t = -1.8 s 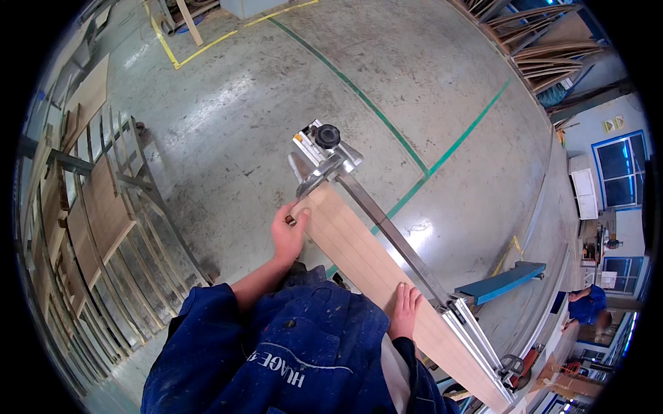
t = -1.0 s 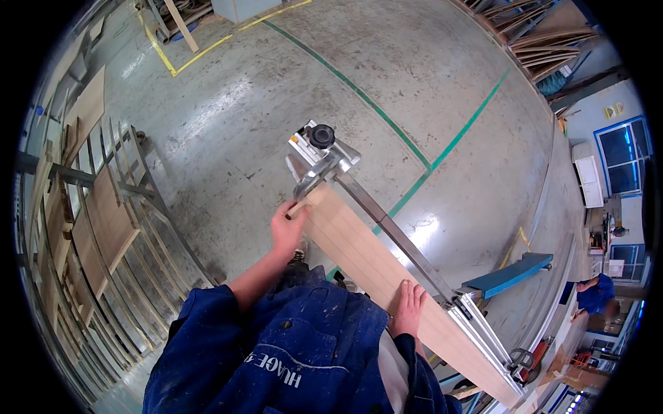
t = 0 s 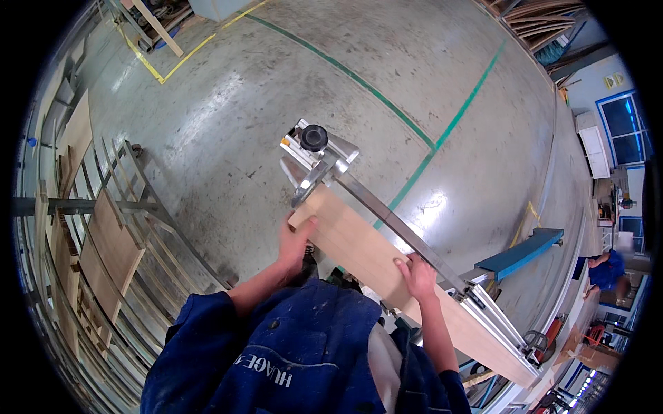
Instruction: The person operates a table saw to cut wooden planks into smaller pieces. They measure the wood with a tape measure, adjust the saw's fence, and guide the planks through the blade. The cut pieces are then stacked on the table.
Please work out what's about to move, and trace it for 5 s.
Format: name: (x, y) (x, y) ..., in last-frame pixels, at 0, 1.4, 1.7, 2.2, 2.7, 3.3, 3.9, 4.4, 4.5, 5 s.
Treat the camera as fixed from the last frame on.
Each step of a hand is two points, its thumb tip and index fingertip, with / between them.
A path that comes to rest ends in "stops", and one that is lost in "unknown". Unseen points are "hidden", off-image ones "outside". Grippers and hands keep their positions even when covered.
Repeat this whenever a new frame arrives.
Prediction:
long light wooden plank: (385, 269) (390, 273) (388, 283) (469, 253) (469, 253) (469, 253) (469, 253) (520, 371) stops
left hand: (317, 220)/(306, 213) (303, 232)/(297, 215) (301, 240)/(297, 224) (287, 268)/(288, 255) (346, 396)/(351, 388) outside (498, 393)/(513, 386) (510, 376)/(529, 364) stops
right hand: (396, 261)/(409, 258) (398, 310)/(423, 280) (396, 313)/(416, 288) (372, 314)/(394, 295) (340, 413)/(346, 410) outside outside/(476, 411) (511, 395)/(514, 393) (519, 391)/(521, 389) (531, 371)/(530, 369)

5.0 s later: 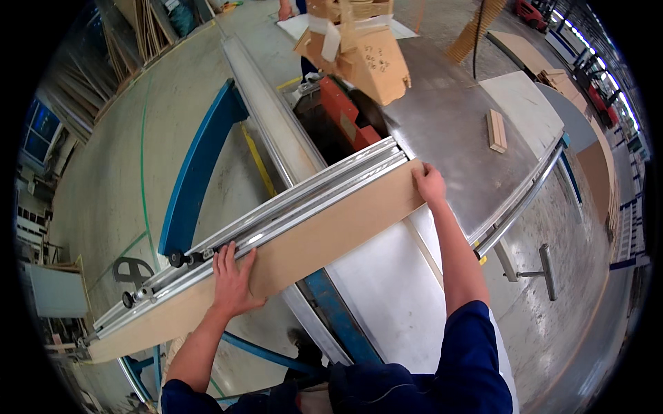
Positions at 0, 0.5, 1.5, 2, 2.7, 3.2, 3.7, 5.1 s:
long light wooden plank: (278, 263) (271, 266) (291, 262) (297, 249) (285, 227) (268, 203) (259, 193) (308, 267)
sliding saw table with aluminium fence and blue frame: (280, 215) (271, 217) (290, 207) (290, 191) (280, 180) (266, 164) (256, 159) (282, 208)
left hand: (264, 299)/(255, 250) (266, 296)/(253, 245) (293, 283)/(287, 232) (291, 280)/(285, 235) (279, 252)/(275, 211) (262, 230)/(259, 187) (255, 217)/(252, 176) (303, 299)/(294, 257)
right hand: (415, 170)/(422, 164) (350, 226)/(356, 193) (309, 275)/(289, 239) (324, 259)/(306, 221) (310, 234)/(294, 199) (294, 212)/(278, 178) (288, 200)/(272, 166) (435, 201)/(445, 188)

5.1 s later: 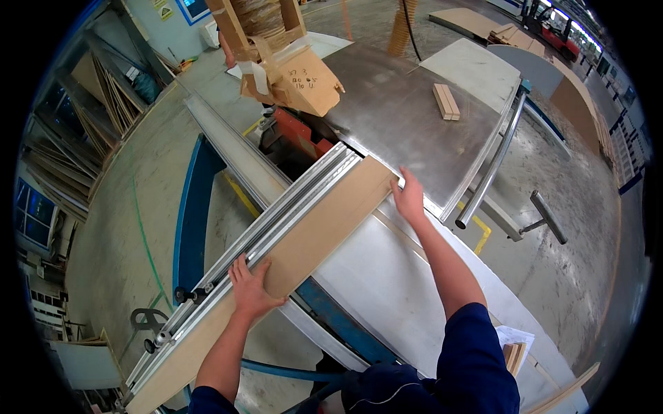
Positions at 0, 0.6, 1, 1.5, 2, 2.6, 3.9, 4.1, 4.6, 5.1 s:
long light wooden plank: (282, 267) (295, 287) (294, 286) (244, 333) (215, 311) (215, 311) (215, 311) (150, 412) outside (155, 409)
sliding saw table with aluminium fence and blue frame: (264, 228) (274, 244) (272, 246) (176, 342) stops
left hand: (285, 300)/(269, 261) (302, 315)/(286, 276) (303, 315)/(286, 278) (307, 310)/(287, 270) (282, 386)/(263, 374) outside outside outside outside outside/(142, 405)
right hand: (393, 180)/(401, 166) (399, 189)/(400, 181) (388, 184)/(387, 172) (409, 184)/(413, 172) (316, 369)/(304, 359) outside outside outside outside outside

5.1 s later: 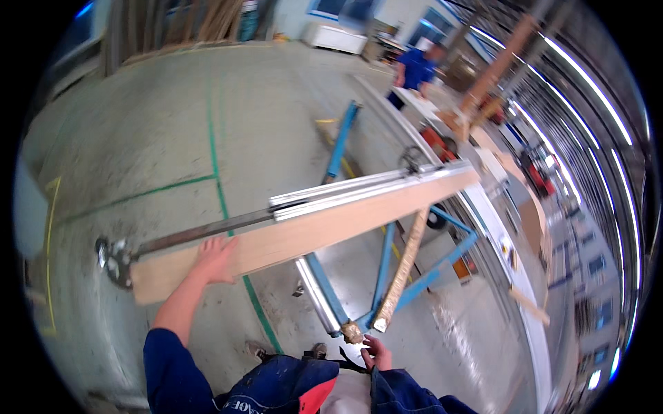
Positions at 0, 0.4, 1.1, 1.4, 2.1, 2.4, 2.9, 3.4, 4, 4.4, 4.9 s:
long light wooden plank: (311, 232) (364, 235) (424, 299) (429, 331) (451, 413) outside outside outside hidden hidden hidden
left hand: (232, 285)/(234, 238) (243, 312)/(246, 262) (358, 407)/(342, 395) outside outside outside outside outside unknown
right hand: (361, 349)/(366, 335) (388, 342)/(392, 330) (433, 310)/(415, 305) (448, 317)/(433, 310) unknown

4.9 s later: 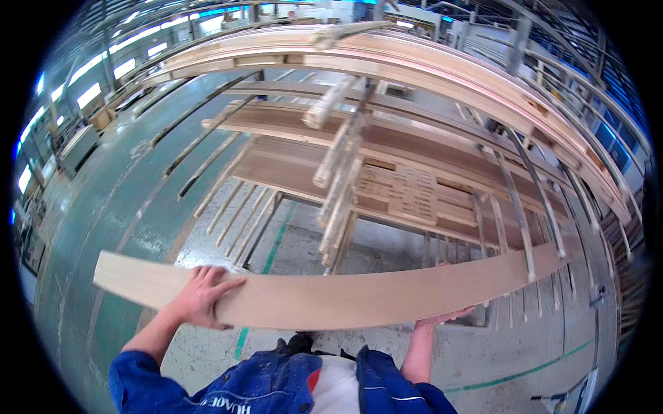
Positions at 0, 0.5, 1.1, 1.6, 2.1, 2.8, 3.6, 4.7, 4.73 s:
long light wooden plank: (337, 301) (322, 225) (391, 257) (432, 299) (442, 282) (339, 209) (412, 161) (485, 171) (487, 173)
left hand: (229, 328)/(244, 281) (250, 237)/(273, 200) (231, 272)/(252, 234) (242, 289)/(268, 250) (235, 291)/(252, 240) (249, 229)/(269, 180) (278, 159)/(283, 133) (457, 178)/(462, 150) (458, 180)/(463, 152)
right hand: (473, 305)/(463, 270) (463, 265)/(456, 244) (456, 290)/(452, 264) (486, 338)/(484, 303) (502, 318)/(501, 287) (492, 248)/(484, 223) (434, 225)/(431, 227) (404, 408)/(401, 409) (402, 408)/(399, 409)

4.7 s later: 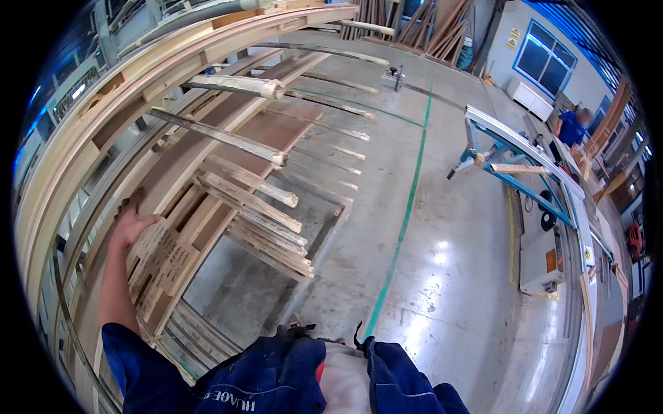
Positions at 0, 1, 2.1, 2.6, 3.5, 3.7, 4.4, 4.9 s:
long light wooden plank: (168, 178) (115, 212) (115, 192) stops
thick brown wooden board: (125, 232) (125, 232) (148, 215) (155, 224) (169, 185) (189, 167) (188, 165) (155, 224)
left hand: (155, 224)/(137, 191) (106, 252)/(88, 240) (140, 239)/(133, 218) (151, 242)/(137, 224) (161, 242)/(147, 233) (165, 237)/(152, 231) (158, 231)/(152, 232) (157, 233)/(138, 226)
right hand: (387, 346)/(387, 347) (374, 322)/(376, 323) (372, 326)/(373, 326) (369, 328)/(369, 330) (350, 345)/(351, 347) (347, 344)/(348, 346) (343, 341)/(344, 344) (362, 339)/(363, 341)

